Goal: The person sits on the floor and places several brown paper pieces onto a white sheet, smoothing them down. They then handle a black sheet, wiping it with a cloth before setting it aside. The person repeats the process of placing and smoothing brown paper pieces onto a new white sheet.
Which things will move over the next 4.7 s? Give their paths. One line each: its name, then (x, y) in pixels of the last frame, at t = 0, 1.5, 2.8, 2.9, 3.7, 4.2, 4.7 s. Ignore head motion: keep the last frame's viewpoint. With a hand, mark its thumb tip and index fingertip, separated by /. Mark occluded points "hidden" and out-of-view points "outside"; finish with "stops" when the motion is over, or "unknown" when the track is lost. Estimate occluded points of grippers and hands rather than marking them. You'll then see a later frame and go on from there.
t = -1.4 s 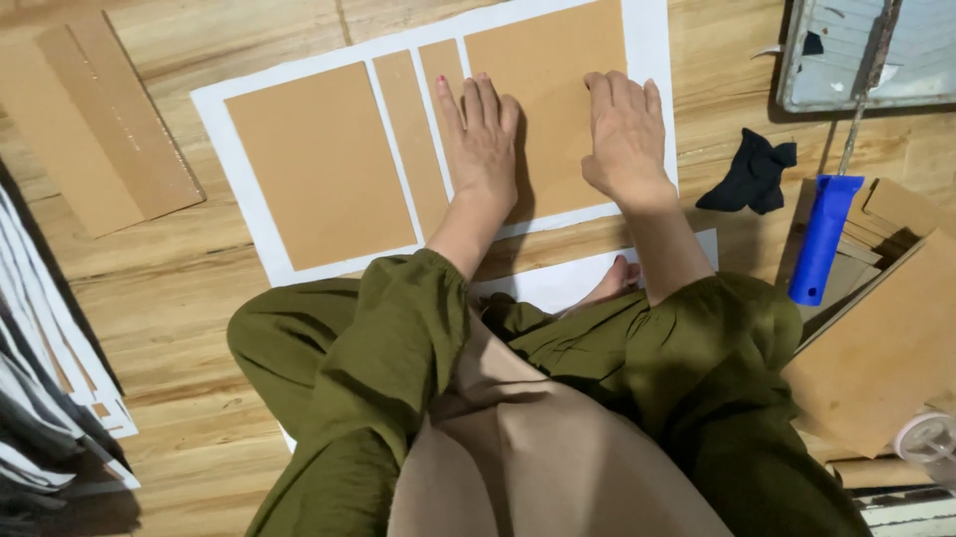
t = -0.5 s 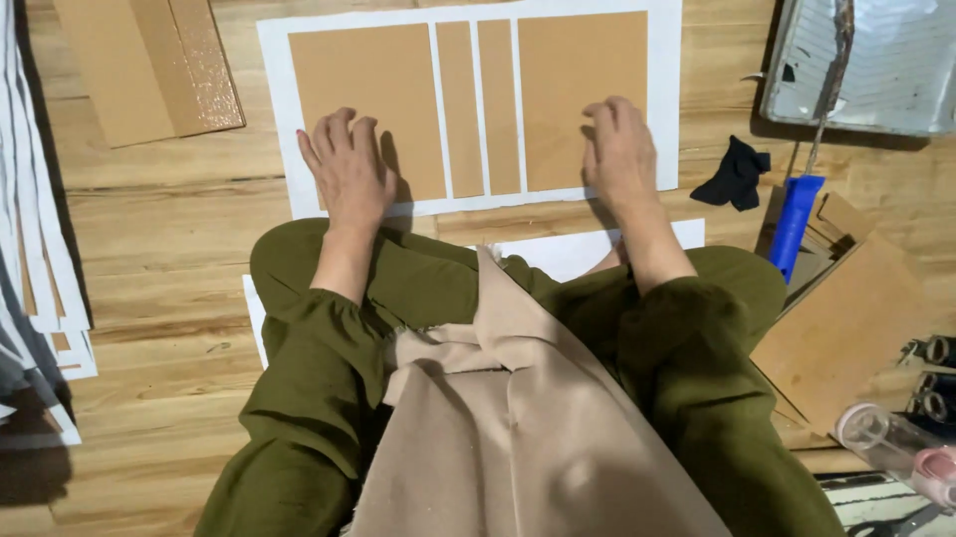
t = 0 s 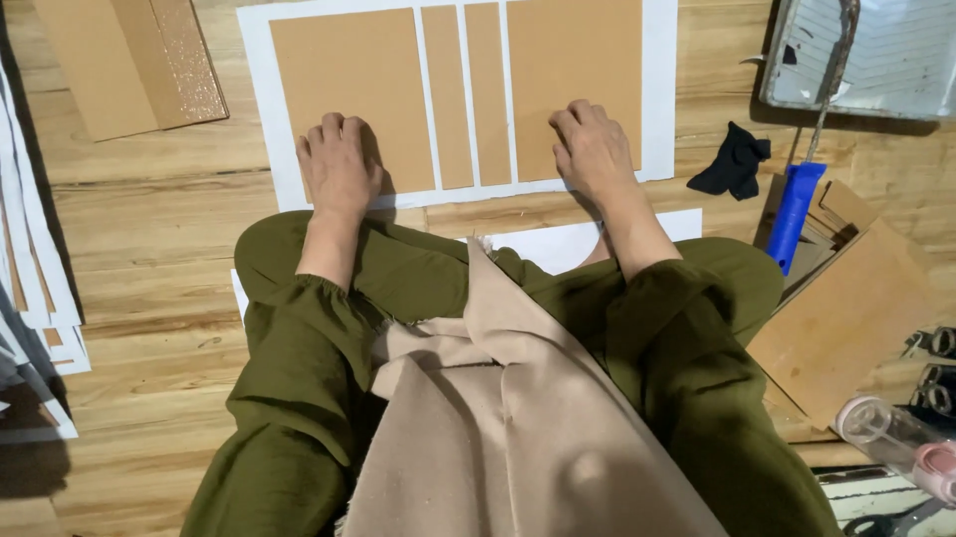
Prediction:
left hand: (367, 164)/(358, 131) (138, 130)/(163, 136) (527, 194)/(521, 133) (529, 193)/(521, 132) (529, 187)/(518, 125) stops
right hand: (558, 150)/(556, 125) (779, 86)/(762, 89) (549, 189)/(560, 126) (553, 187)/(555, 126) (550, 184)/(553, 120) (549, 182)/(552, 121) (558, 185)/(564, 118)

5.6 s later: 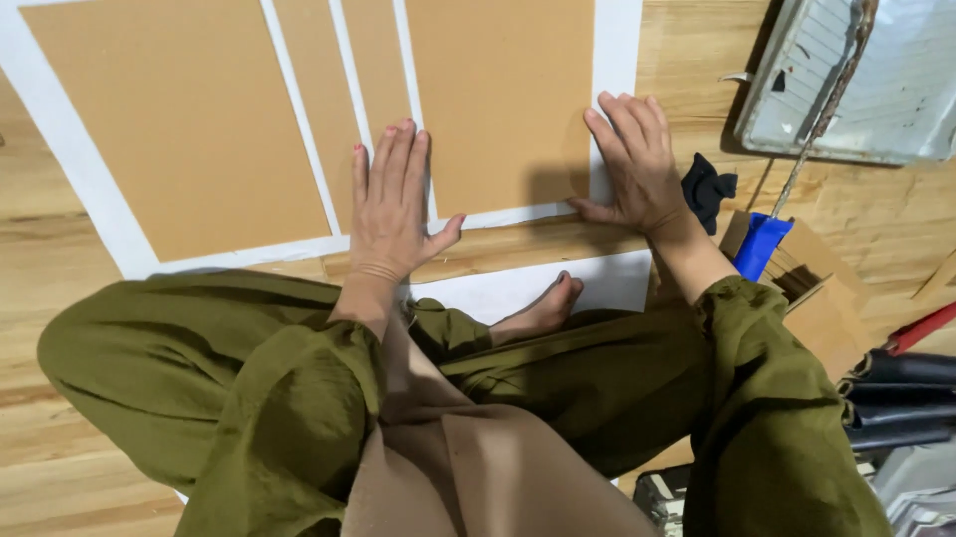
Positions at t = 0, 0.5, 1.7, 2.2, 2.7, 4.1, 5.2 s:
left hand: (465, 207)/(420, 135) (467, 208)/(421, 134) (474, 204)/(433, 128) (466, 201)/(434, 119) (463, 202)/(435, 122) (400, 170)/(407, 65) (445, 148)/(421, 89)
right hand: (562, 197)/(585, 113) (568, 195)/(595, 111) (579, 194)/(608, 114) (590, 197)/(604, 123) (587, 196)/(601, 122) (477, 163)/(446, 85) (438, 185)/(466, 129)

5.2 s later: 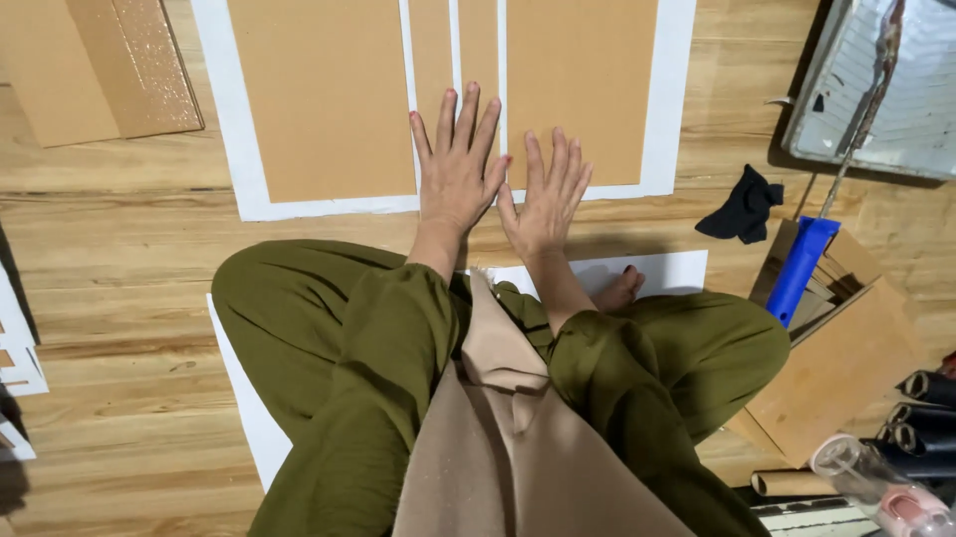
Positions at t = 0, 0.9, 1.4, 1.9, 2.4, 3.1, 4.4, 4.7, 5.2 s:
white and black sheet with brown panels glued on: (456, 82) (456, 82) (456, 82) (456, 82) (456, 82) (456, 82) (456, 82) (416, 109) (439, 194)
left hand: (510, 151)/(494, 99) (514, 157)/(498, 100) (516, 159)/(498, 101) (515, 158)/(497, 101) (506, 151)/(489, 97) (483, 155)/(484, 104) (270, 156)/(190, 118) (255, 228)/(229, 225) (174, 254)/(179, 286)
right hand: (501, 185)/(531, 135) (509, 186)/(531, 138) (510, 188)/(532, 138) (510, 188)/(531, 139) (505, 185)/(534, 138) (554, 59)/outside (621, 145)/(665, 121) (626, 162)/(639, 158) (727, 223)/(722, 212)

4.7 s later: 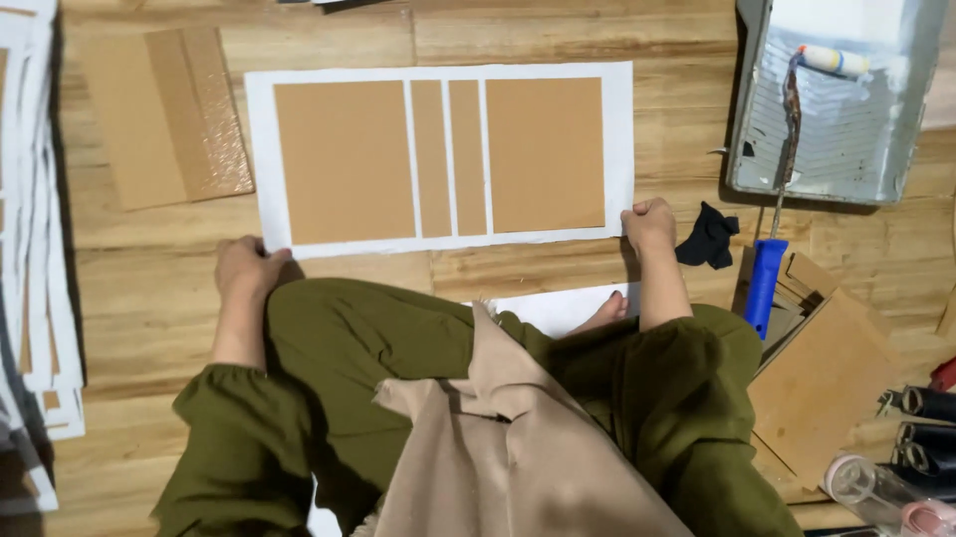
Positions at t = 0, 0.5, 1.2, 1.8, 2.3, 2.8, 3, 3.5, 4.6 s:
white and black sheet with brown panels glued on: (448, 158) (474, 229) (505, 140) (514, 119) (501, 133) stops
small black cloth: (708, 239) (708, 239) (708, 239) (628, 235) (624, 209) (613, 205) stops
left hand: (289, 255)/(264, 251) (230, 269)/(232, 297) (278, 127)/(292, 120) (383, 211)/(349, 150) (448, 122)/(453, 104) (495, 59)/(495, 52) (481, 36)/(478, 32) (494, 74)/(504, 57) (495, 70)/(500, 50)
right hand: (626, 215)/(637, 212) (718, 267)/(713, 257) (780, 139)/(768, 129) (640, 207)/(636, 201) (543, 183)/(563, 142) (529, 197)/(549, 158) (531, 195)/(551, 156) stops

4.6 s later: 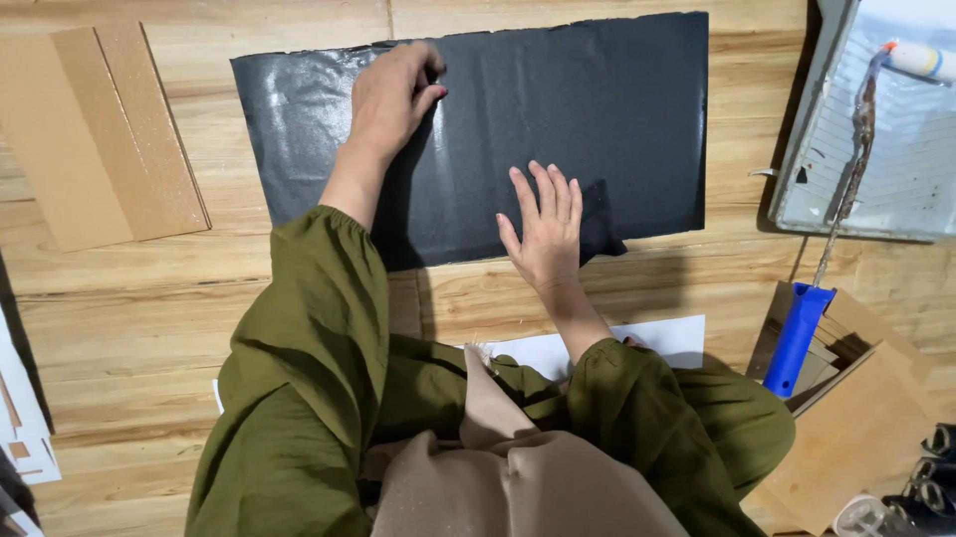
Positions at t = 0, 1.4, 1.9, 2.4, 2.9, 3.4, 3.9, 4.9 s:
left hand: (436, 90)/(435, 68) (416, 84)/(415, 87) (326, 88)/(321, 92) (261, 283)/(273, 278) (464, 338)/(459, 323) (450, 337)/(459, 319) (442, 350)/(439, 339) (429, 324)/(435, 313)
right hand: (501, 214)/(516, 171) (497, 213)/(507, 170) (492, 214)/(502, 171) (474, 219)/(482, 173) (467, 347)/(468, 324) (461, 334)/(463, 325) (447, 341)/(450, 337) (441, 344)/(428, 330)

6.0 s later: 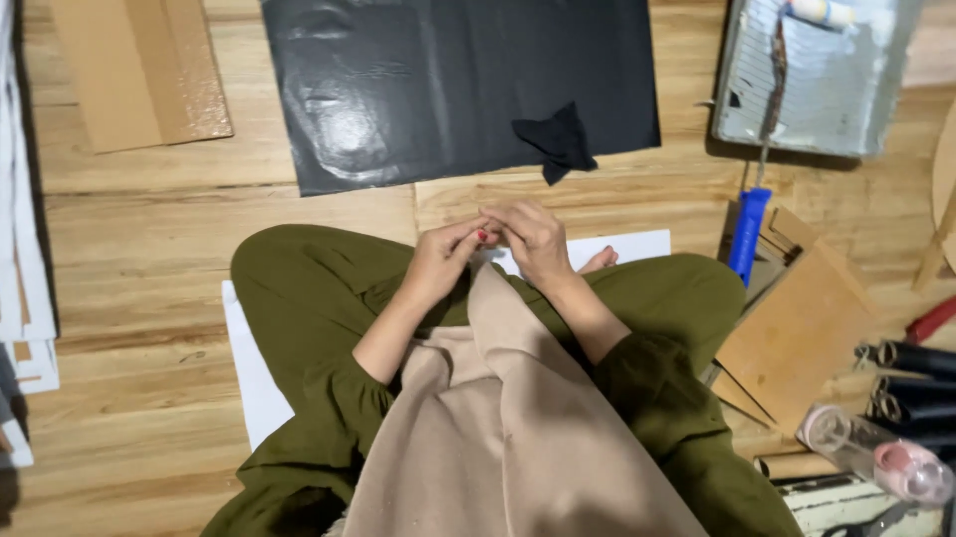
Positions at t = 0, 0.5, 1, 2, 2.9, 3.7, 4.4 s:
small black cloth: (556, 142) (556, 142) (556, 142) (398, 154) (628, 136) (596, 59) (625, 70)
left hand: (481, 235)/(493, 221) (421, 220)/(423, 199) (355, 160)/(355, 157) (353, 194)/(332, 110) (350, 188)/(336, 101) stops

